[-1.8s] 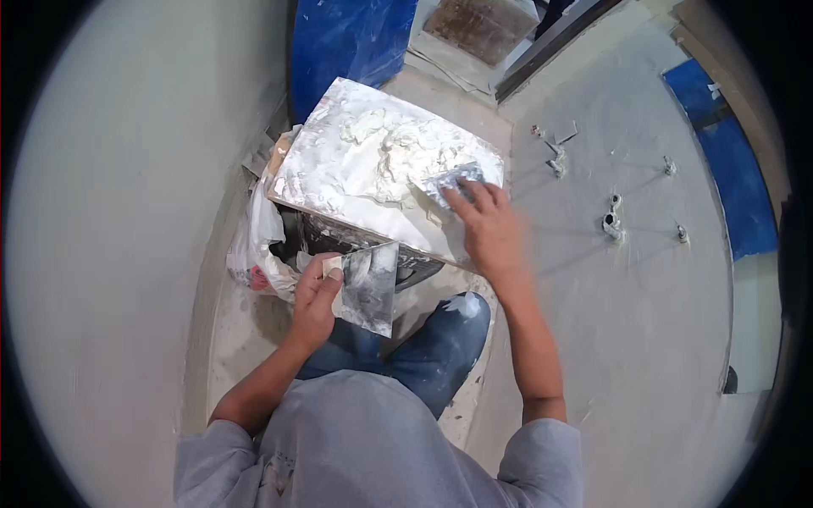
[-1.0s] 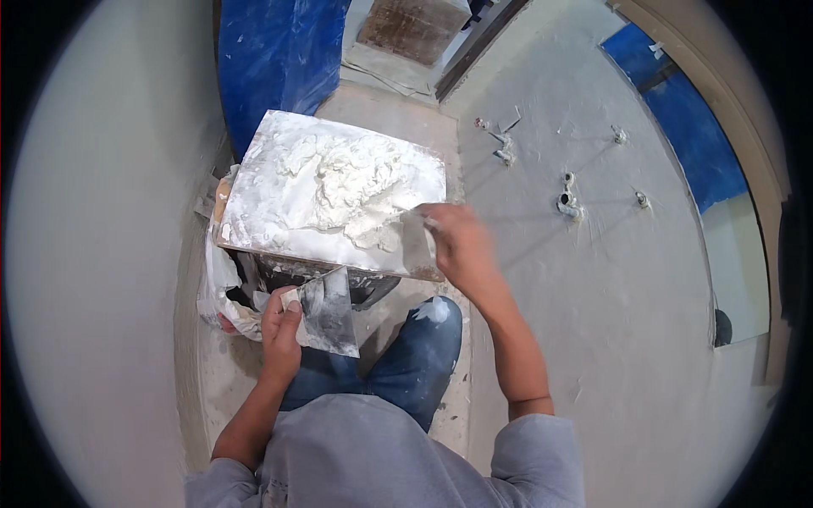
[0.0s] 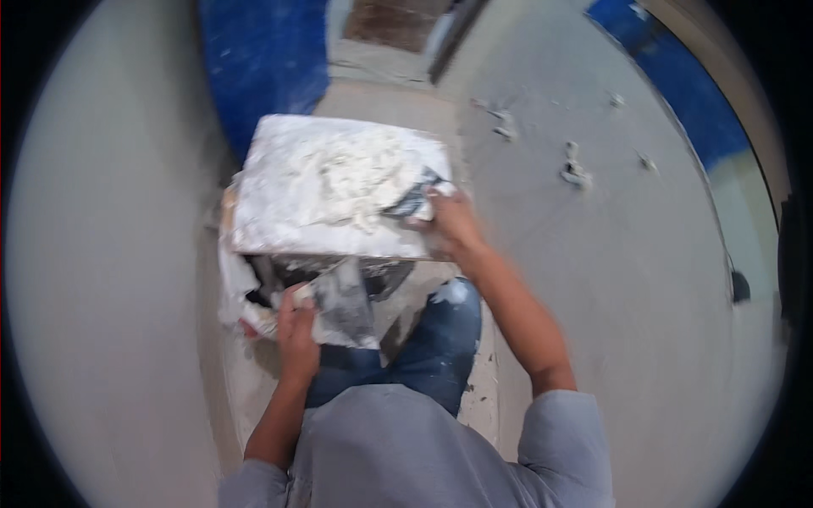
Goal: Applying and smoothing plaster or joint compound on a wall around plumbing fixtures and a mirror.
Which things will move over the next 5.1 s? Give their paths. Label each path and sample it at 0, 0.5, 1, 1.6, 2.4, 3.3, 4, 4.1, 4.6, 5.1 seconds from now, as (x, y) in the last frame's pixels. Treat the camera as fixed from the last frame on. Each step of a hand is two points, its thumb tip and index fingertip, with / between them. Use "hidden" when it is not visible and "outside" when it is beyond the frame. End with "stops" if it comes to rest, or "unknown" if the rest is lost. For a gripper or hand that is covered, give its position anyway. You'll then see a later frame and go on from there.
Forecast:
wide metal putty scraper: (340, 305) (333, 263) (340, 205) (324, 187) (330, 216) (319, 211) (322, 183) (321, 189) (343, 205) (370, 272)
wide metal putty scraper: (418, 197) (434, 183) (451, 165) (429, 157) (412, 206) (383, 216) (395, 182) (407, 169) (397, 213) (498, 230)
left hand: (310, 303)/(313, 290) (306, 263)/(305, 237) (309, 208)/(307, 187) (293, 189)/(290, 165) (292, 193)/(308, 170) (293, 198)/(304, 179) (284, 189)/(285, 169) (278, 189)/(283, 167) (312, 185)/(326, 165) (350, 250)/(360, 227)
right hand: (428, 185)/(421, 186) (441, 187)/(445, 173) (458, 182)/(465, 167) (444, 182)/(441, 159) (452, 222)/(425, 210) (430, 245)/(390, 242) (433, 207)/(399, 179) (461, 195)/(423, 171) (455, 236)/(409, 243) (517, 248)/(507, 229)

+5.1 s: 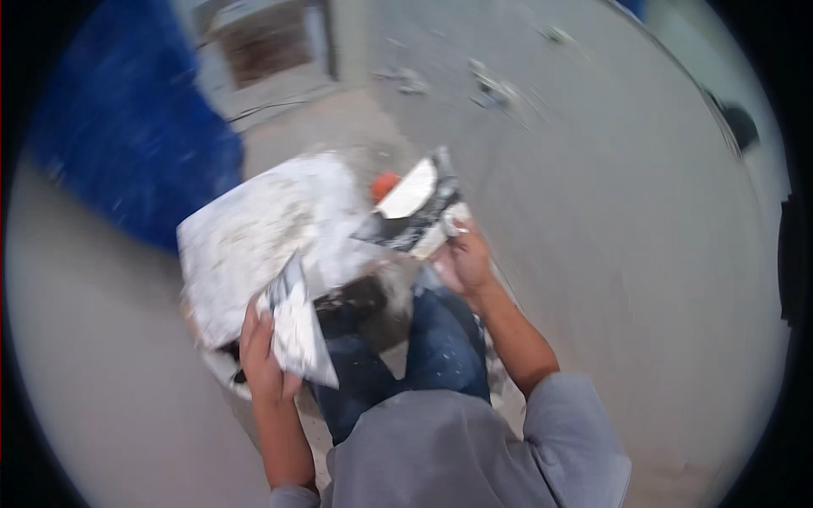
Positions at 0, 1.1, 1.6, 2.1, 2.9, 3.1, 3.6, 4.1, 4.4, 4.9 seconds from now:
wide metal putty scraper: (297, 320) (385, 335) (390, 338) (397, 337) (399, 333) (407, 333) (404, 334) (409, 335) (407, 338) (412, 333)
wide metal putty scraper: (417, 208) (495, 299) (507, 275) (502, 297) (534, 302) (510, 303) (551, 291) (517, 318) (525, 312) (575, 325)
left hand: (267, 313)/(273, 284) (370, 321)/(375, 308) (375, 321)/(381, 311) (380, 320)/(386, 311) (383, 316)/(386, 307) (389, 315)/(393, 306) (388, 315)/(394, 305) (391, 317)/(398, 308) (387, 321)/(393, 311) (394, 318)/(399, 306)
right hand: (447, 217)/(428, 201) (496, 307)/(494, 300) (514, 281)/(510, 274) (510, 304)/(507, 295) (540, 305)/(534, 297) (518, 307)/(513, 301) (560, 305)/(554, 296) (528, 324)/(522, 317) (533, 316)/(530, 310) (577, 330)/(573, 323)

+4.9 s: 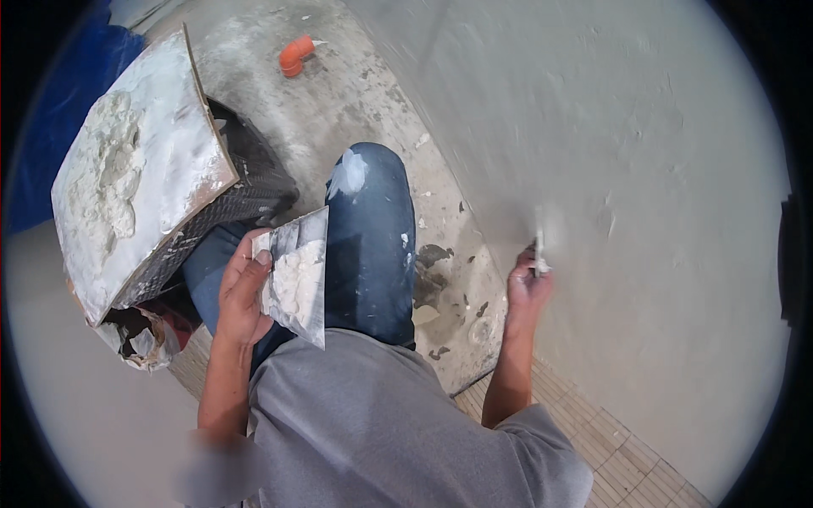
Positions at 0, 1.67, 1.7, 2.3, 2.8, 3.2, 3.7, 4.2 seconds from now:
wide metal putty scraper: (296, 273) (309, 285) (311, 285) (300, 275) (285, 279) (287, 279) (294, 275) (302, 268)
wide metal putty scraper: (540, 250) (496, 250) (499, 249) (530, 268) (440, 159) (474, 152) (452, 165) (499, 178)
left hand: (266, 254)/(278, 230) (273, 261)/(286, 239) (276, 261)/(290, 239) (270, 250)/(284, 231) (254, 259)/(263, 240) (254, 260)/(264, 241) (262, 255)/(271, 236) (268, 250)/(280, 230)
right hand: (541, 257)/(537, 247) (506, 255)/(502, 247) (507, 254)/(503, 247) (538, 279)/(535, 267) (450, 167)/(446, 158) (480, 169)/(474, 159) (459, 167)/(456, 160) (505, 195)/(501, 186)

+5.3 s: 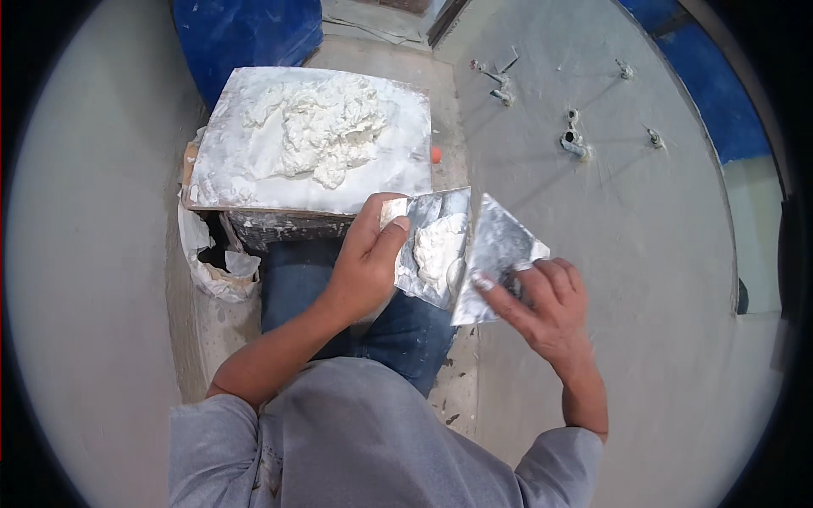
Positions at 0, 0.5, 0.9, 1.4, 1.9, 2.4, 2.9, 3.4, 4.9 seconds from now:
wide metal putty scraper: (432, 244) (424, 233) (432, 200) (400, 296) (388, 293) (399, 289) (397, 290) (398, 278) (406, 290)
wide metal putty scraper: (499, 258) (479, 239) (558, 218) (490, 279) (460, 273) (496, 284) (462, 275) (501, 286) (471, 295)
left hand: (401, 220)/(411, 205) (409, 208)/(418, 191) (398, 176)/(401, 146) (388, 273)/(394, 264) (382, 271)/(381, 263) (392, 266)/(390, 258) (390, 268)/(388, 259) (392, 252)/(389, 243) (397, 262)/(395, 256)
right hand: (509, 298)/(491, 272) (494, 287)/(466, 263) (562, 264)/(545, 241) (489, 292)/(496, 282) (462, 286)/(462, 276) (498, 296)/(499, 288) (465, 284)/(466, 277) (503, 300)/(503, 293) (474, 308)/(472, 301)

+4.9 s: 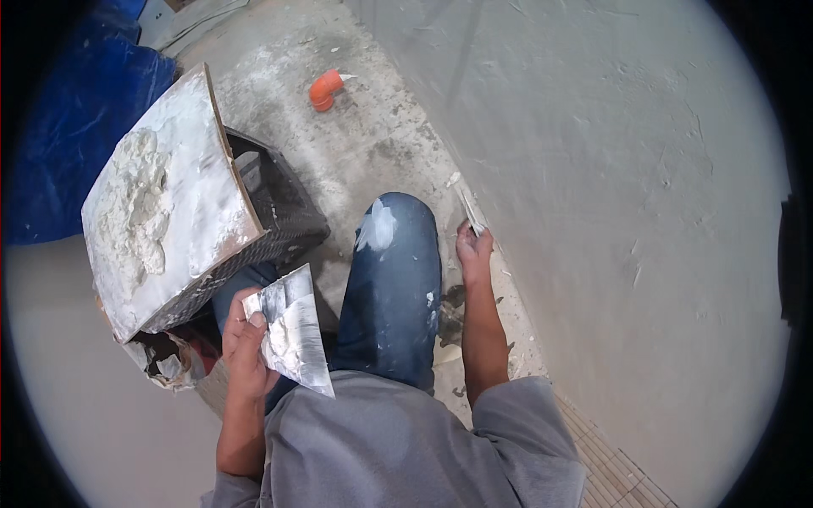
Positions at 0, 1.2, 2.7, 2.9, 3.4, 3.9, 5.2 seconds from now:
wide metal putty scraper: (291, 329) (292, 330) (263, 351) (258, 349) (258, 347) (253, 348) (431, 229)
wide metal putty scraper: (471, 208) (481, 228) (497, 208) (517, 259) (442, 152) (467, 156) (468, 295)
left hand: (254, 311)/(264, 291) (255, 312)/(263, 289) (229, 335)/(236, 317) (227, 337)/(234, 315) (227, 333)/(233, 315) (223, 336)/(231, 318) (396, 222)/(406, 206)
right hand: (481, 222)/(476, 215) (491, 241)/(495, 225) (498, 230)/(497, 217) (518, 280)/(518, 267) (437, 173)/(440, 158) (467, 180)/(464, 163) (480, 314)/(458, 301)

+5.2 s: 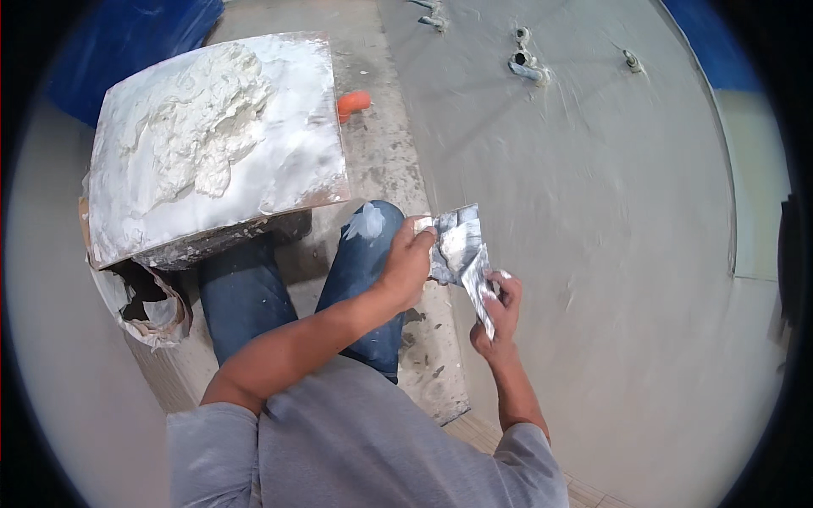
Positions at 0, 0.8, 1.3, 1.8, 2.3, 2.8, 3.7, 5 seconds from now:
wide metal putty scraper: (453, 241) (299, 309) (320, 306) (384, 269) (320, 245) (259, 256) (227, 206) (262, 314)
wide metal putty scraper: (480, 287) (437, 171) (458, 285) (479, 270) (409, 253) (331, 258) (488, 163) (496, 235)
left hand: (431, 230)/(437, 221) (277, 292)/(282, 278) (293, 282)/(298, 268) (354, 257)/(361, 239) (269, 241)/(280, 201) (217, 218)/(248, 177) (154, 194)/(178, 134) (243, 297)/(247, 278)
right hand: (482, 304)/(478, 288) (430, 184)/(434, 173) (457, 301)/(457, 289) (478, 286)/(481, 269) (410, 273)/(407, 259) (406, 283)/(334, 301) (497, 189)/(496, 159) (480, 263)/(486, 250)

